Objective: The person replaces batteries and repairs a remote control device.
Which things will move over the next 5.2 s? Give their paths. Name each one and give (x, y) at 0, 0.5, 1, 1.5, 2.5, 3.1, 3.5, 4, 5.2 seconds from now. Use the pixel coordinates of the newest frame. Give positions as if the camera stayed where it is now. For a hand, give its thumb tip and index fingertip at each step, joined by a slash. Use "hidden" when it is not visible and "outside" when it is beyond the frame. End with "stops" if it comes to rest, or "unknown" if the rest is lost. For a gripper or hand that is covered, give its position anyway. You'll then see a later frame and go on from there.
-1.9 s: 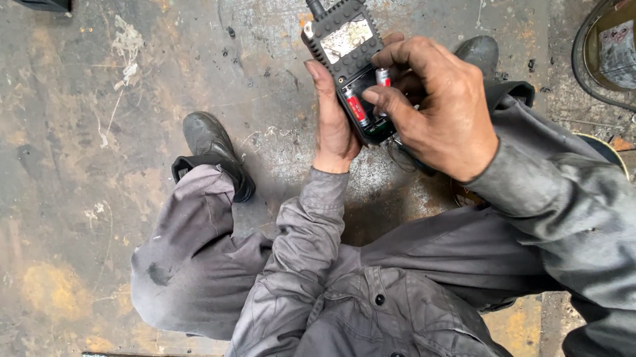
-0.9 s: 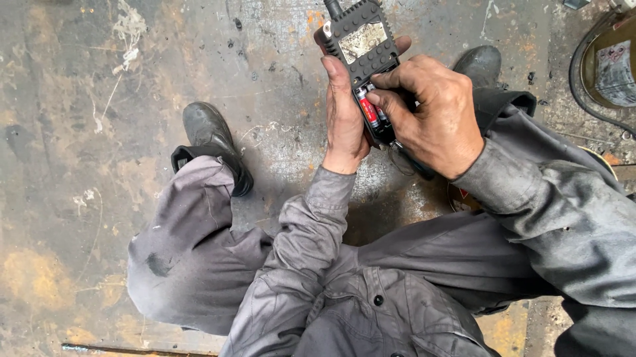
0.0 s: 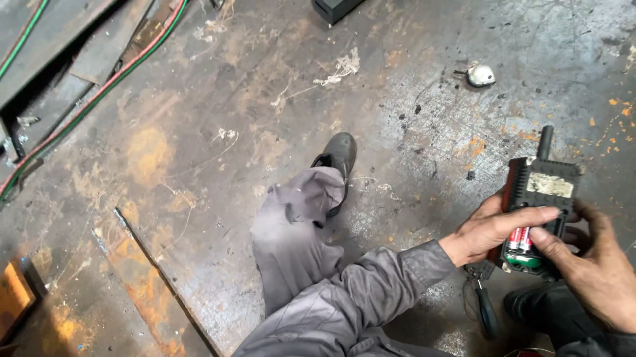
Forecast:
red and black remote control: (537, 210) (534, 213) (534, 213) (539, 210) (538, 205) (537, 200) (521, 197) (521, 218) (537, 229)
red and silver AA battery: (525, 238) (536, 238) (539, 238) (539, 239) (527, 239) (535, 233) hidden hidden hidden
left hand: (547, 215)/(552, 202) (543, 216)/(550, 213) (541, 216)/(550, 221) (539, 219)/(549, 221) (537, 219)/(543, 207) (535, 210)/(544, 206) (496, 176)/(542, 181) (482, 178)/(554, 194) (502, 183)/(566, 219)
right hand: (540, 235)/(571, 210) (547, 230)/(557, 203) (552, 230)/(564, 202) (552, 236)/(575, 200) (538, 238)/(581, 191) (552, 229)/(598, 183) (507, 241)/(552, 199) (558, 216)/outside (566, 226)/(633, 177)

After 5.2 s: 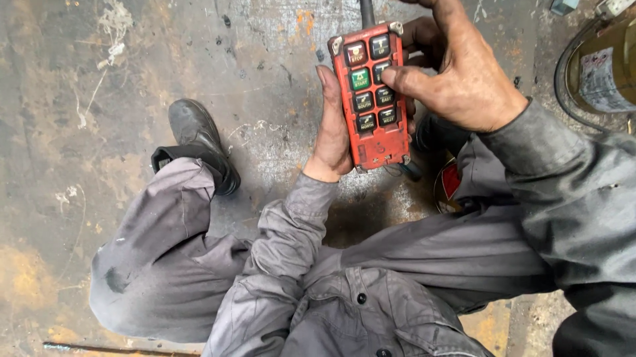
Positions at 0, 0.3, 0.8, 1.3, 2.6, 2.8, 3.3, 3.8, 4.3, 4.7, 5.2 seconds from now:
red and black remote control: (373, 97) (365, 95) (362, 94) (370, 93) (378, 47) (374, 47) (382, 50) (384, 50) (388, 48) (380, 55) (371, 52)
red and silver AA battery: hidden hidden hidden hidden (385, 73) (382, 73) (392, 83) (391, 84) (396, 83) (393, 90) (382, 88)
left hand: (313, 74)/(393, 65) (306, 70)/(388, 59) (304, 71)/(379, 48) (318, 77)/(382, 55) (342, 67)/(352, 39) (356, 72)/(363, 44) (386, 91)/(361, 38) (382, 93)/(355, 41) (379, 95)/(351, 39) (387, 95)/(365, 44) (378, 95)/(339, 36)
right hand: (389, 76)/outside (386, 90)/outside (379, 97)/outside (370, 100)/(391, 9) (402, 86)/(403, 14) (402, 84)/(395, 13) (403, 77)/(396, 23) (406, 75)/(391, 26) (411, 72)/(395, 25) (406, 80)/(391, 23) (423, 84)/(400, 27)

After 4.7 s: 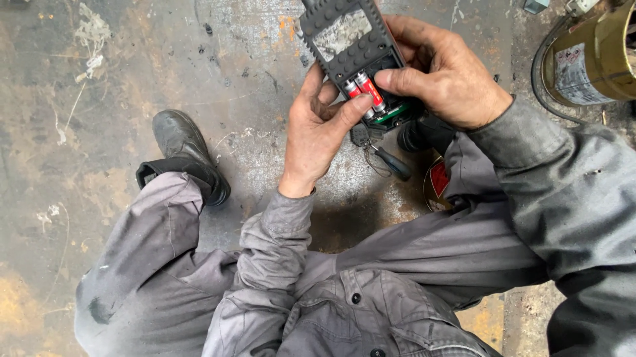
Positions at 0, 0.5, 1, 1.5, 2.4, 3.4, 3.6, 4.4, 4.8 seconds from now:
red and black remote control: (356, 58) (346, 55) (322, 47) (322, 49) (329, 49) (346, 59) (345, 60) (361, 67) (373, 68)
red and silver AA battery: (371, 91) (360, 90) (338, 82) (336, 83) (340, 84) (351, 93) (352, 94) (363, 100) (368, 102)
left hand: (365, 97)/(341, 47) (355, 96)/(314, 39) (334, 86)/(286, 33) (334, 86)/(289, 34) (336, 89)/(296, 38) (341, 92)/(319, 48) (343, 93)/(323, 50) (352, 99)/(340, 69) (359, 98)/(342, 62)
right hand: (382, 81)/(365, 26) (400, 84)/(374, 30) (391, 89)/(366, 54) (391, 92)/(365, 57) (385, 98)/(367, 61) (356, 111)/(376, 67) (356, 113)/(376, 69) (364, 110)/(379, 72) (381, 100)/(378, 72)

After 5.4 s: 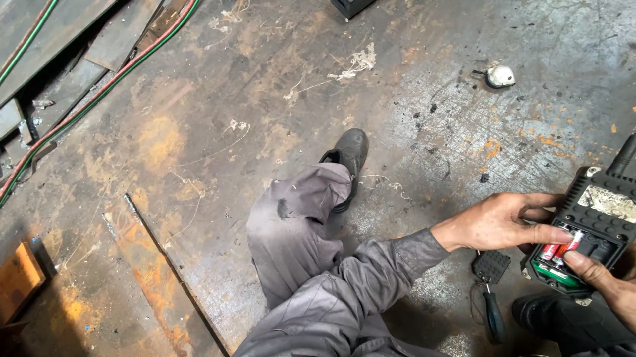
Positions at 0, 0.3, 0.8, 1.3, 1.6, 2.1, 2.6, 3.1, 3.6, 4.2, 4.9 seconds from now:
red and black remote control: (592, 228) (595, 230) (587, 232) (587, 231) (586, 230) (584, 231) (584, 229) (586, 231) (573, 231) (570, 235) (564, 228)
red and silver AA battery: (566, 248) (568, 250) (562, 251) (564, 249) (562, 249) (560, 250) (559, 247) (561, 248) (549, 247) (548, 255) (542, 251)
left hand: (564, 238)/(564, 205) (564, 238)/(567, 205) (574, 247)/(569, 212) (575, 243)/(572, 206) (574, 240)/(569, 208) (576, 237)/(569, 212) (574, 234)/(568, 207) (571, 232)/(568, 203) (559, 236)/(562, 209) (554, 242)/(558, 206) (553, 236)/(557, 207)
right hand: (570, 257)/(567, 253) (571, 259)/(572, 246) (564, 262)/(574, 243) (562, 259)/(574, 236) (563, 260)/(577, 239) (563, 259)/(577, 237) (564, 260)/(578, 241) (566, 257)/(578, 240) (548, 254)/(567, 239) (548, 258)/(558, 242) (548, 258)/(556, 234)

